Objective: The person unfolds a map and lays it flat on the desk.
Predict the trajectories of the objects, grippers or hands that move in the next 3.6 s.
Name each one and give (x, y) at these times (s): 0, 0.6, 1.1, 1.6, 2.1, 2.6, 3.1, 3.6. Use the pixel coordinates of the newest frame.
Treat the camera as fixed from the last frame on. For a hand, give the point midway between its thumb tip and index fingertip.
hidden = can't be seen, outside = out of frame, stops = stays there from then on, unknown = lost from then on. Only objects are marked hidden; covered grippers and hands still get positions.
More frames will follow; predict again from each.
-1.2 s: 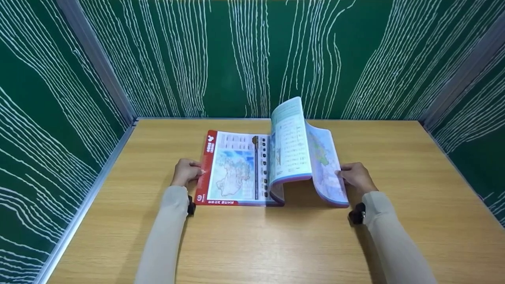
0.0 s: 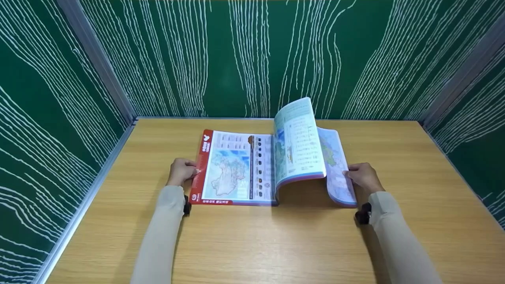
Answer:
left hand: (207, 167) (204, 167) (204, 168) (202, 167) (201, 167) (197, 166) (193, 166) (190, 166)
right hand: (354, 169) (357, 169) (363, 169) (368, 170) (370, 170) (379, 170) (381, 171) unknown

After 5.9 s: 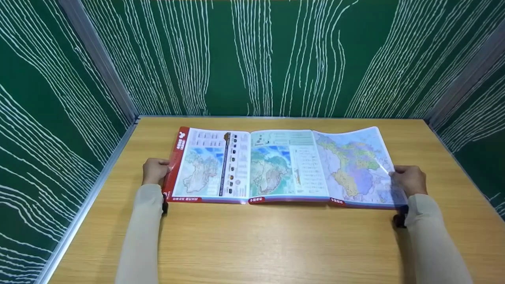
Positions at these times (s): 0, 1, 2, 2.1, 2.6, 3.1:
left hand: (180, 164) (181, 165) (181, 166) (181, 166) (178, 162) (177, 151)

